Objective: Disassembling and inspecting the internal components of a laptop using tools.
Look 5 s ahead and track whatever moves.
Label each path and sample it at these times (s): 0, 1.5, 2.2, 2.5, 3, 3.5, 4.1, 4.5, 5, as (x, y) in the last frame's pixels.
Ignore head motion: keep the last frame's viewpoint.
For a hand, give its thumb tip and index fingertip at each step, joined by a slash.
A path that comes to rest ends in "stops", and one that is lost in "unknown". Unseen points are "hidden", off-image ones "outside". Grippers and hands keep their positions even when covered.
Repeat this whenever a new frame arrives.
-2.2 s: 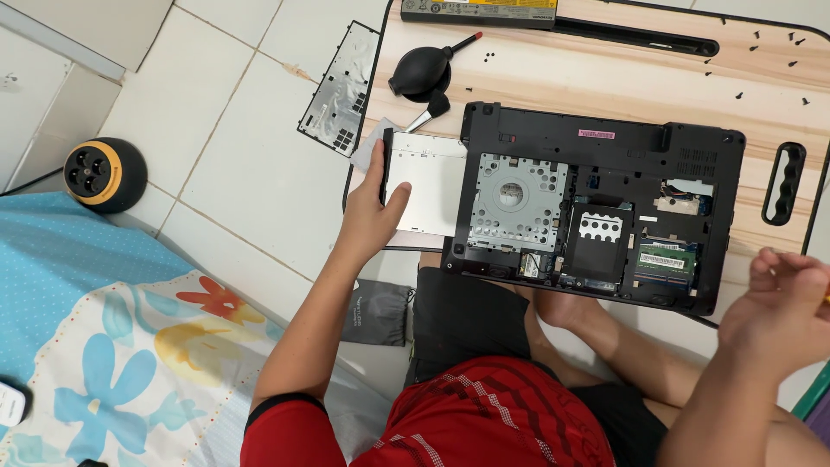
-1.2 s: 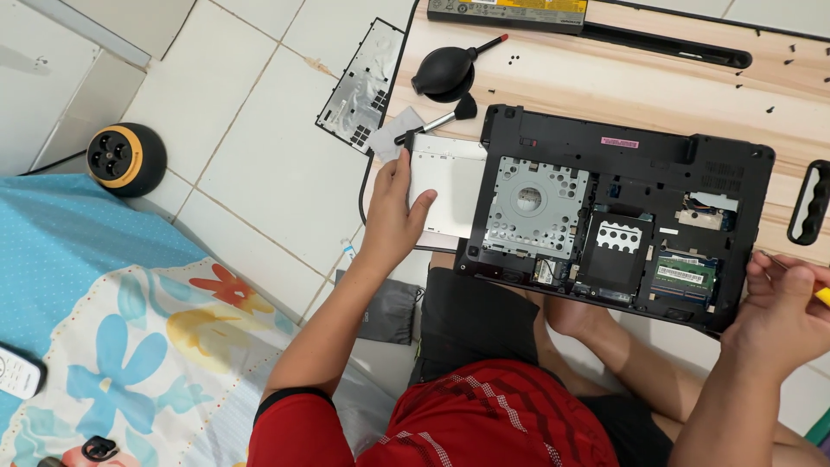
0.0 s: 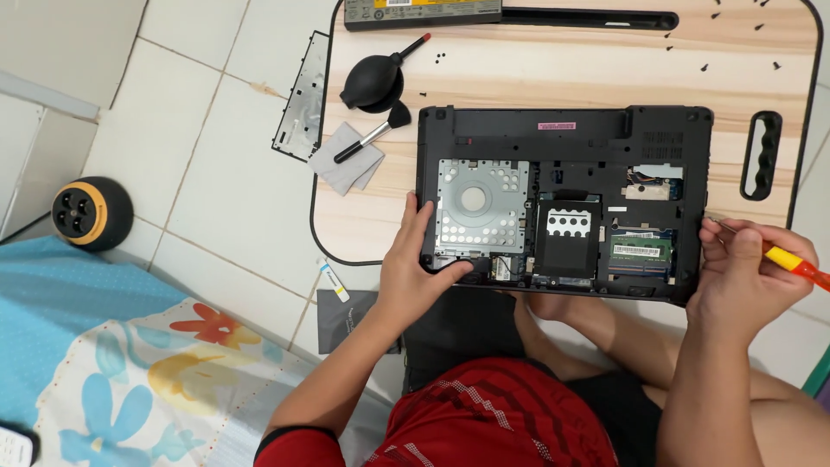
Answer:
red and yellow screwdriver: (785, 259) (596, 205) (598, 197) (580, 194) (577, 188) (579, 198) (538, 195) hidden hidden
left hand: (469, 266)/(426, 202) (470, 267)/(411, 203) (466, 251)/(416, 186) (459, 243)/(417, 187) (444, 223)/(426, 188) (564, 207)/(572, 184) (505, 207)/(503, 176) (457, 218)/(450, 186) (450, 219)/(452, 194)
right hand: (748, 233)/(750, 237) (547, 213)/(550, 199) (549, 204)/(555, 190) (536, 204)/(544, 195) (532, 205)/(543, 198) (552, 212)/(553, 188) (550, 210)/(548, 191) (545, 216)/(530, 185) (534, 216)/(528, 186)

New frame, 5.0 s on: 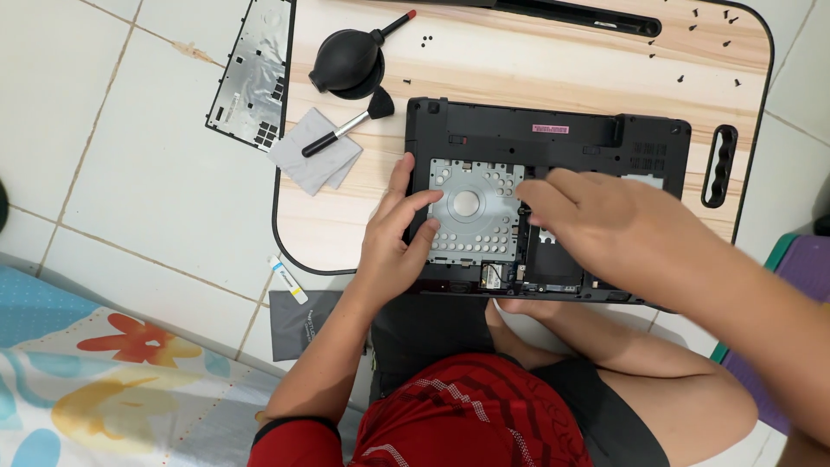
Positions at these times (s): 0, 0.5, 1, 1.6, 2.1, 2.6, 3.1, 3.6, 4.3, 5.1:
red and yellow screwdriver: hidden hidden (539, 204) hidden hidden hidden (544, 207) (552, 203) (706, 263) (682, 265)
left hand: (438, 222)/(442, 196) (435, 217)/(434, 190) (435, 216)/(432, 188) (434, 218)/(433, 187) (433, 216)/(432, 186) (434, 216)/(432, 184) (436, 215)/(431, 183) (427, 212)/(423, 179) (389, 123)/(390, 106) (436, 31)/(444, 34)
right hand: (539, 227)/(534, 196) (549, 220)/(547, 182) (545, 210)/(521, 156) (562, 240)/(520, 176) (564, 237)/(527, 176) (562, 241)/(518, 164) (544, 225)/(513, 179) (553, 214)/(542, 177) (736, 275)/(739, 268) (710, 280)/(710, 274)

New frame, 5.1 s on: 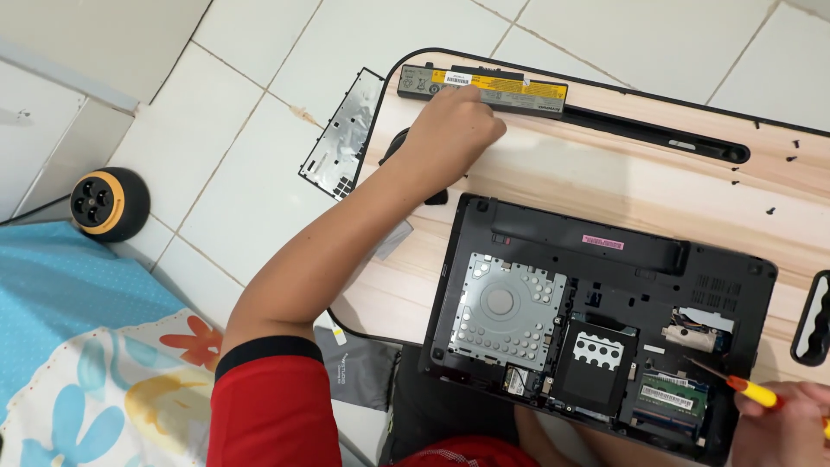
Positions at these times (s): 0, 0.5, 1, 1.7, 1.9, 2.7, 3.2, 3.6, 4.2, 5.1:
red and yellow screwdriver: (756, 393) (759, 398) (757, 393) (749, 365) (741, 363) (733, 366) (676, 360) (591, 346) (581, 344) (549, 330)
left hand: (471, 139)/(478, 142) (470, 142)/(482, 141) (486, 137)/(488, 140) (478, 131)/(483, 134) (478, 132)/(484, 132) (474, 141)/(477, 142) (430, 294)/(422, 272) (434, 296)/(427, 275) stops
right hand: (793, 421)/(794, 413) (801, 433)/(798, 422) (799, 417)/(797, 411) (786, 393)/(787, 385) (773, 389)/(777, 381) (766, 376)/(764, 378) (697, 366)/(712, 364) (587, 343)/(593, 329) (578, 341)/(578, 322) (544, 332)/(547, 317)

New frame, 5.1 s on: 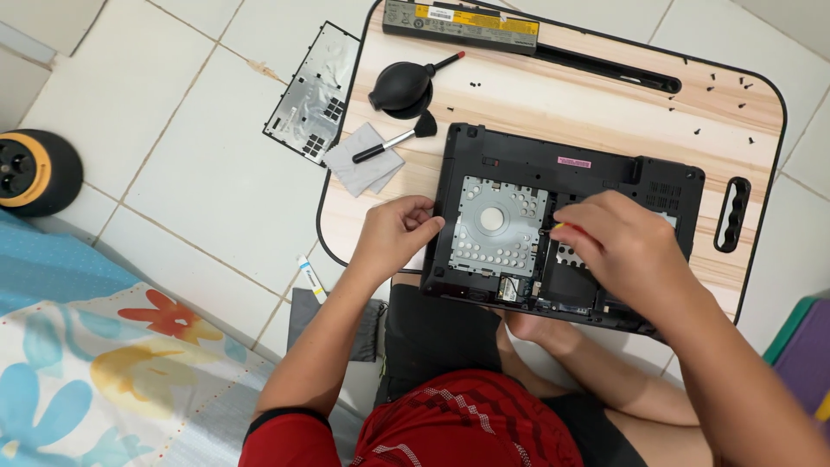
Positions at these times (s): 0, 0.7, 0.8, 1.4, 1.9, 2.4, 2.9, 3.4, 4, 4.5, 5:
red and yellow screwdriver: (562, 228) (570, 230) (574, 229) (567, 234) (572, 243) (573, 233) (569, 231) (577, 231) stops
left hand: (441, 222)/(433, 208) (444, 222)/(436, 204) (443, 221)/(432, 198) (549, 250)/(565, 217) (553, 248)/(558, 236) (541, 239)/(554, 219) (441, 210)/(439, 191) (445, 217)/(436, 193) (444, 214)/(436, 191) stops
right hand: (556, 232)/(561, 215) (565, 228)/(570, 212) (572, 228)/(570, 202) (577, 232)/(581, 215) (577, 246)/(572, 223) (587, 235)/(585, 221) (564, 237)/(576, 216) (587, 236)/(587, 210) (575, 234)/(585, 216) (586, 229)/(589, 212) (597, 234)/(591, 214)

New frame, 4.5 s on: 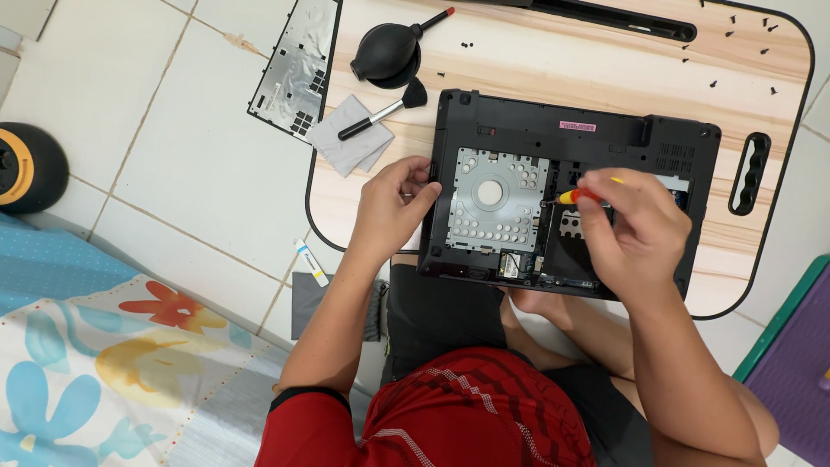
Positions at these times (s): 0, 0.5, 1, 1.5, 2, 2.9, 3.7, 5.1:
left hand: (438, 187)/(428, 163) (438, 184)/(425, 157) (470, 192)/(462, 166) (469, 194)/(461, 169) (457, 195)/(447, 169) (439, 190)/(432, 168) (471, 194)/(468, 171) (522, 220)/(525, 185)
right hand: (587, 196)/(589, 178) (598, 201)/(592, 180) (596, 200)/(590, 179) (596, 201)/(589, 180) (591, 198)/(594, 178) (588, 195)/(590, 177) (592, 198)/(607, 181) (604, 201)/(631, 181)

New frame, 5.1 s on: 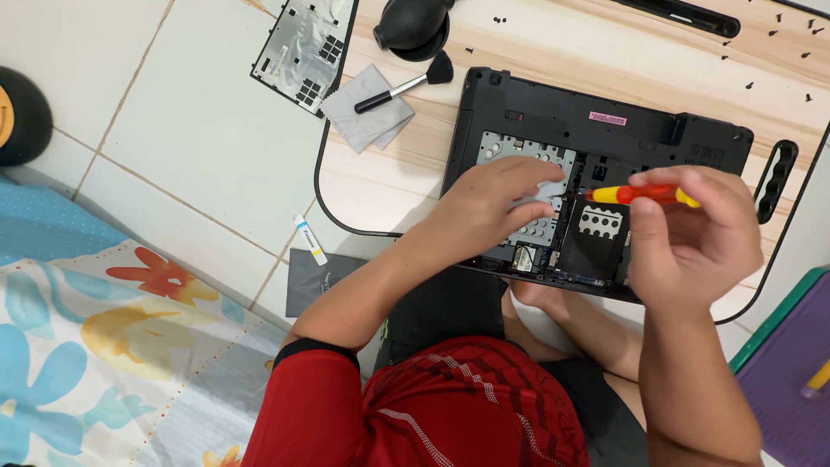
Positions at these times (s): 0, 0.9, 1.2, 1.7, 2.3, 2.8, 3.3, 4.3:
red and yellow screwdriver: (628, 195) (727, 255) (720, 274) (607, 272) (598, 263) (597, 257) (595, 255) (604, 266)
left hand: (554, 213)/(561, 176) (405, 196)/(401, 178) (407, 195)/(404, 176) (474, 178)/(463, 150) (468, 175)/(461, 138) (475, 172)/(464, 132) (477, 158)/(461, 141) (479, 163)/(456, 147)
right hand: (644, 200)/(679, 181) (763, 269)/(764, 260) (753, 278)/(750, 277) (589, 250)/(591, 210) (578, 246)/(581, 203) (579, 242)/(580, 197) (579, 239)/(581, 197) (593, 229)/(600, 187)

